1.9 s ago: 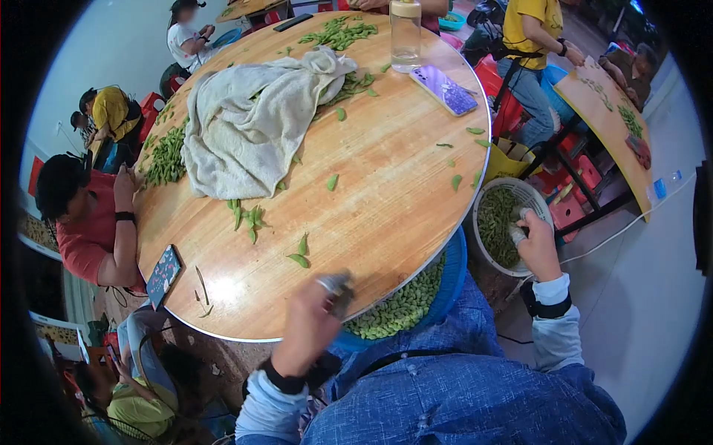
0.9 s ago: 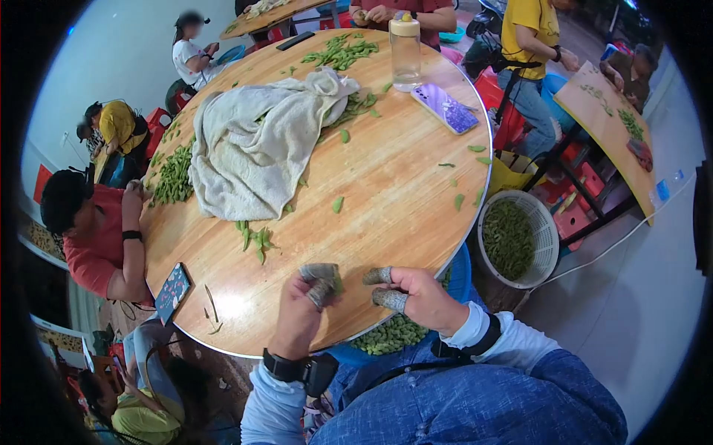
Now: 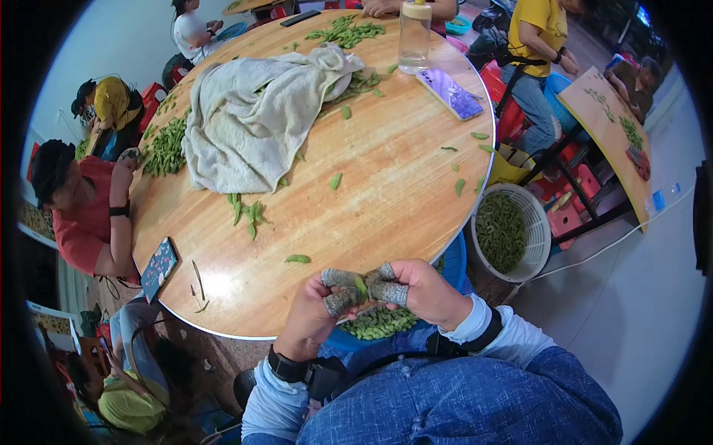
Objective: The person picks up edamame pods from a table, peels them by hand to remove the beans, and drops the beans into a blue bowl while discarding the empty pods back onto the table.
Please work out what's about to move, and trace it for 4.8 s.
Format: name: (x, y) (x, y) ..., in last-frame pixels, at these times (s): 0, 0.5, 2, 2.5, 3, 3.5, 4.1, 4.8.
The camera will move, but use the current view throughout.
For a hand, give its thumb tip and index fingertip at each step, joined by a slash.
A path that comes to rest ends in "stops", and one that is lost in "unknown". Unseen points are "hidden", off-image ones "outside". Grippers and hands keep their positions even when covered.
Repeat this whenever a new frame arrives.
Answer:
green edamame pod: (361, 285) (364, 290) (375, 303) hidden hidden hidden hidden hidden
green edamame pod: (297, 259) (297, 259) (297, 259) (322, 274) (349, 288) (378, 303) (373, 296) (377, 302)
left hand: (354, 291)/(357, 280) (355, 296)/(357, 285) (372, 314)/(377, 307) (294, 267)/(294, 251) (352, 299)/(344, 281) (370, 302)/(373, 298) (378, 312)/(369, 301) (366, 319)/(363, 310)
right hand: (376, 291)/(364, 291) (373, 298)/(362, 297) (390, 312)/(386, 307) (507, 235)/(506, 227) (387, 291)/(376, 278) (385, 294)/(378, 290) (389, 295)/(381, 291) (387, 296)/(380, 298)

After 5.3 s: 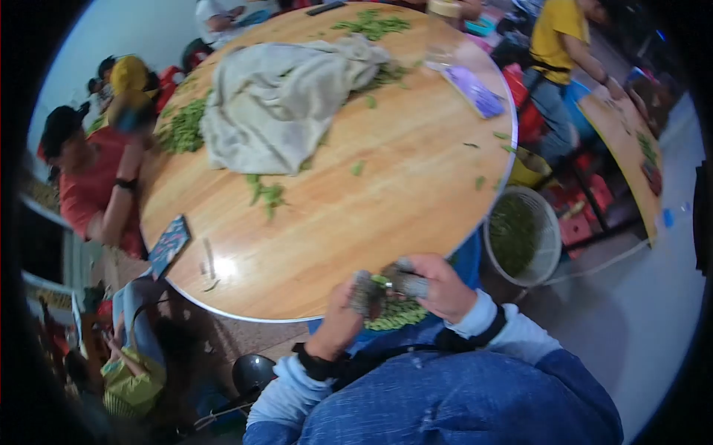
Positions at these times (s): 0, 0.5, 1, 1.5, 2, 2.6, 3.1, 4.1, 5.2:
green edamame pod: (358, 168) (358, 168) (358, 168) (358, 168) (377, 206) (405, 265) (395, 275) hidden hidden
white towel: (276, 102) (276, 102) (276, 102) (276, 102) (276, 102) (276, 102) (276, 102) (281, 97) (284, 83)
left hand: (380, 291)/(379, 289) (385, 288)/(389, 294) (380, 293)/(388, 290) (376, 255)/(381, 242) (360, 171)/(356, 170) (401, 260)/(402, 257) (392, 274)/(392, 267) (256, 158)/(243, 175) (268, 132)/(259, 119)
right hand: (395, 285)/(386, 283) (398, 290)/(395, 288) (391, 298)/(387, 290) (519, 212)/(516, 203) (472, 233)/(465, 222) (424, 265)/(416, 270) (409, 277)/(400, 276) (443, 201)/(444, 192) (443, 198)/(443, 189)

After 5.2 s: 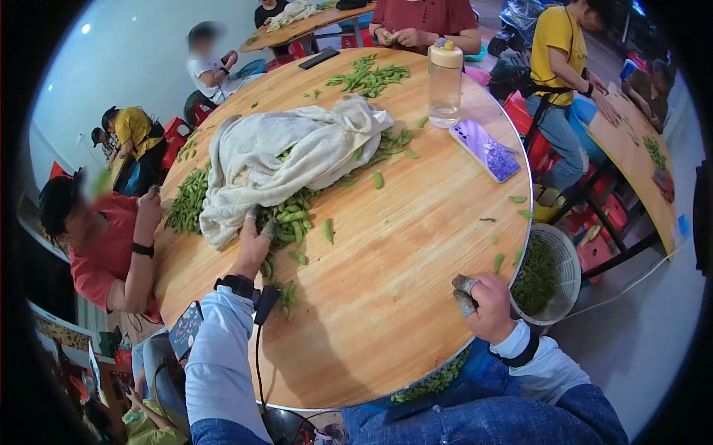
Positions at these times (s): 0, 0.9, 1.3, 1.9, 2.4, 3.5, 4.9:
bunch of green edamame pods: (287, 218) (339, 281) (340, 299) (341, 296) (357, 300) (373, 309) (384, 310)
left hand: (273, 221)/(263, 205) (345, 277)/(337, 244) (321, 365)/(273, 297) (318, 279)/(298, 242) (348, 235)/(360, 207) (370, 309)/(377, 281) (398, 344)/(396, 326)
right hand: (461, 293)/(461, 285) (462, 295)/(464, 288) (463, 296)/(464, 286) (462, 295)/(465, 287) (463, 294)/(464, 283) (465, 293)/(466, 282) (519, 248)/(520, 239)

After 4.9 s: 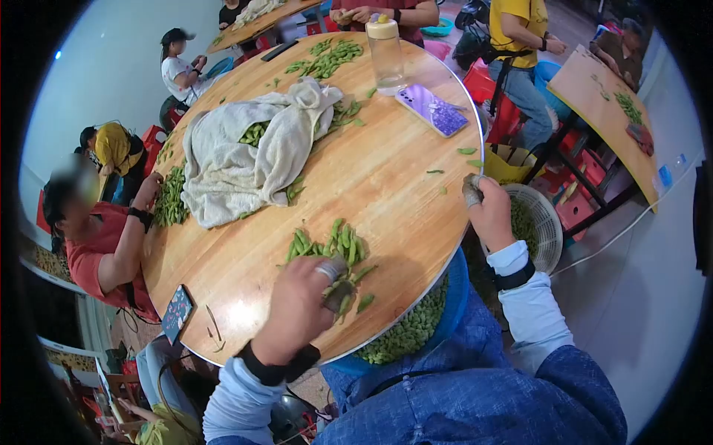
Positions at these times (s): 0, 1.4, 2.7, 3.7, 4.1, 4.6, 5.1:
green edamame pod: hidden (352, 318) (366, 335) (360, 328) (366, 336) (406, 322) hidden
bunch of green edamame pods: (331, 258) (315, 283) stops
left hand: (344, 288)/(341, 270) (334, 326)/(329, 312) (365, 347)/(362, 342) (348, 332)/(357, 334) (364, 345)/(368, 345) (365, 339)/(368, 326) (364, 307)/(362, 299)
right hand: (464, 192)/(465, 184) (376, 324)/(372, 316) (375, 338)/(366, 338) (369, 331)/(360, 328) (376, 345)/(371, 344) (427, 321)/(422, 315) (415, 318)/(417, 310)

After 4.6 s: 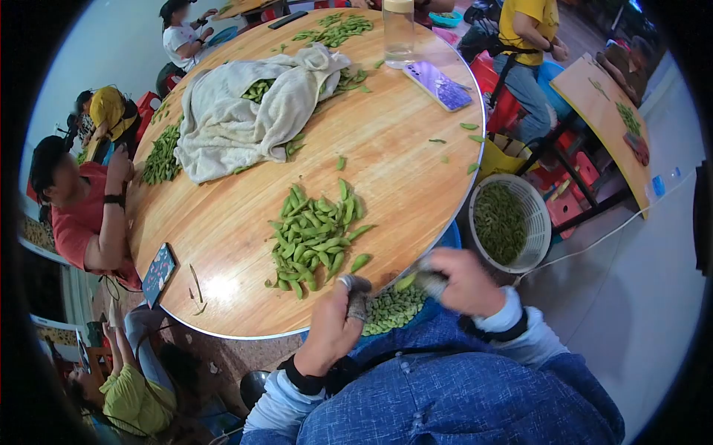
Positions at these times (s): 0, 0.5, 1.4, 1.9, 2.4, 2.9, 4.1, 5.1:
green edamame pod: (361, 263) (362, 265) (366, 281) (368, 284) (367, 285) (368, 293) hidden hidden
green edamame pod: hidden hidden (345, 265) (345, 265) (345, 265) (345, 265) (351, 265) (375, 274)
left hand: (360, 300)/(363, 286) (360, 266)/(359, 257) (364, 296)/(367, 293) (363, 301)/(364, 295) (361, 309)/(357, 286) (359, 301)/(364, 303) (335, 302)/(341, 280) (381, 292)/(380, 282)
right hand: (428, 282)/(423, 275) (414, 278)/(417, 270) (380, 295)/(366, 290) (379, 289)/(369, 291) (373, 289)/(366, 289) (379, 303)/(373, 302) (388, 289)/(373, 283) (388, 277)/(381, 275)

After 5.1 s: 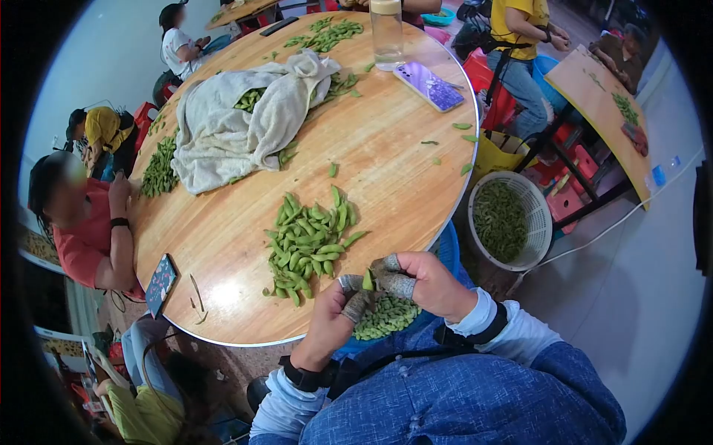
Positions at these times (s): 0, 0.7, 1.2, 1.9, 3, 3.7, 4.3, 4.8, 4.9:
green edamame pod: (368, 280) (370, 285) (369, 284) (364, 289) (363, 288) (367, 289) (353, 289) (350, 295) (351, 301)
left hand: (374, 299)/(373, 288) (369, 304)/(371, 294) (364, 297)/(356, 287) (346, 293)/(360, 293) (368, 310)/(365, 298) (364, 308)/(360, 301) (348, 291)/(356, 292) (356, 303)/(360, 292) (358, 305)/(361, 293)
right hand: (380, 284)/(373, 282) (381, 292)/(371, 288) (378, 291)/(368, 285) (372, 296)/(362, 289) (379, 289)/(370, 282) (374, 300)/(368, 300) (373, 304)/(364, 293) (380, 305)/(367, 294) (379, 308)/(368, 298)

